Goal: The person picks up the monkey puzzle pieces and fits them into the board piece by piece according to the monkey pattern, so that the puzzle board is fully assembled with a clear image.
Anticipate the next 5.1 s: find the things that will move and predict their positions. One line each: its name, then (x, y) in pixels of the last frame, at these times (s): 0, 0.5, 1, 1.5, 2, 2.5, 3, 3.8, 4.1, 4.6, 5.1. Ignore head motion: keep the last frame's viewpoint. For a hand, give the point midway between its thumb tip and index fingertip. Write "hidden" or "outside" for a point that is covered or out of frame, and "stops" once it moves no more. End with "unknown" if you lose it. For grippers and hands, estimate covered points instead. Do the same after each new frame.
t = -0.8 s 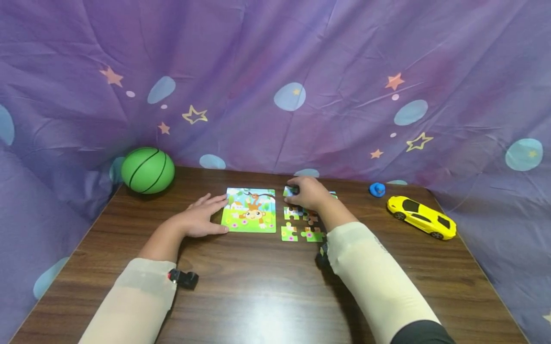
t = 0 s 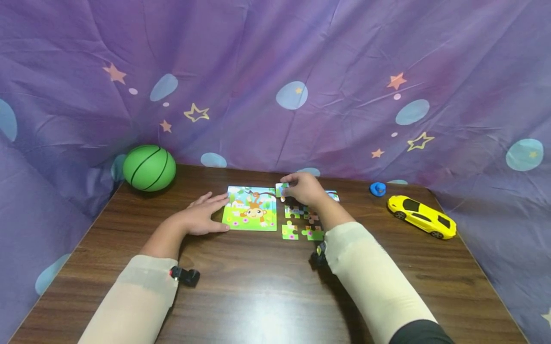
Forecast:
sky and leaves corner puzzle piece: (282, 190) (254, 193) (239, 193) stops
right hand: (289, 187) (261, 189) (249, 191) (248, 192) (247, 193) (246, 193) (260, 184) (317, 189) (318, 193) (317, 193) (313, 187)

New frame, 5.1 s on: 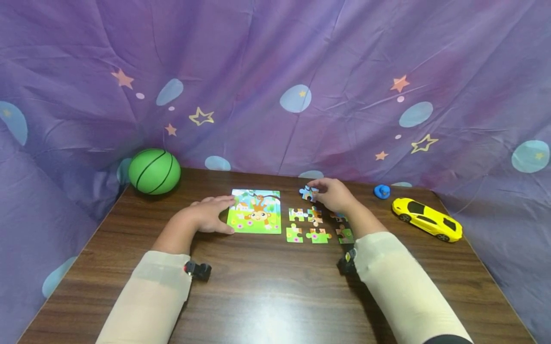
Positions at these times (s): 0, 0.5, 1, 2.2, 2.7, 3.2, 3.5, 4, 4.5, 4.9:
monkey tail and branch puzzle piece: (308, 193) (279, 194) (259, 198) stops
right hand: (316, 190) (290, 190) (270, 194) (263, 198) (263, 197) (276, 189) (302, 185) (338, 188) (343, 194) (341, 196)

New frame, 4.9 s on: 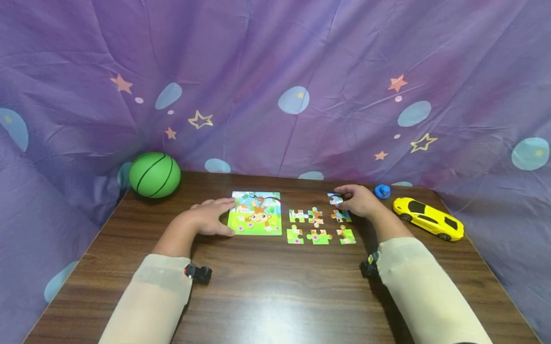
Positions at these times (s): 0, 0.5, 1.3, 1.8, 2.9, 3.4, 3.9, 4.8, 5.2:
blue branch-tip corner puzzle piece: (335, 199) (337, 197) (319, 193) (292, 195) (272, 200) stops
right hand: (341, 197) (341, 195) (323, 191) (297, 193) (279, 199) stops

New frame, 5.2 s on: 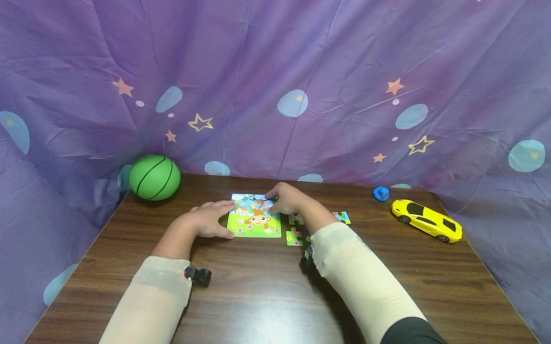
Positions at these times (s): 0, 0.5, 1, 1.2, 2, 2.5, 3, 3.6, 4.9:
white and green edge puzzle piece: (296, 219) (296, 219) (296, 219) (296, 219) (296, 219) (296, 219) (296, 217) (298, 217) (249, 209)
right hand: (275, 204) (275, 203) (277, 202) (277, 202) (285, 197) (304, 209) (304, 212) (305, 215) (259, 209)

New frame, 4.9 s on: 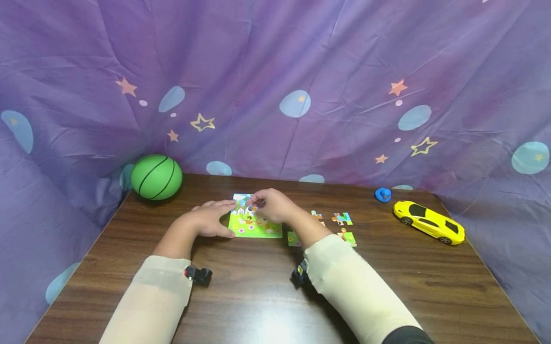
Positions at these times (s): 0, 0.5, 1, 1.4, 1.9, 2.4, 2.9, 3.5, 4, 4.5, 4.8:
right hand: (261, 209) (256, 211) (252, 213) (249, 214) (249, 213) (249, 213) (248, 212) (278, 201) (311, 204) (320, 212) (320, 217)

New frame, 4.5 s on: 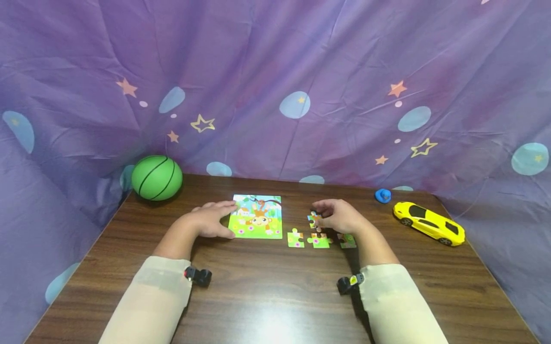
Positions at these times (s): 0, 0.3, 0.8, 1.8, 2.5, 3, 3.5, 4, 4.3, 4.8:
orange monkey face puzzle piece: (316, 220) (316, 220) (319, 217) (275, 217) (259, 213) stops
right hand: (320, 213) (320, 218) (322, 211) (284, 210) (268, 210) stops

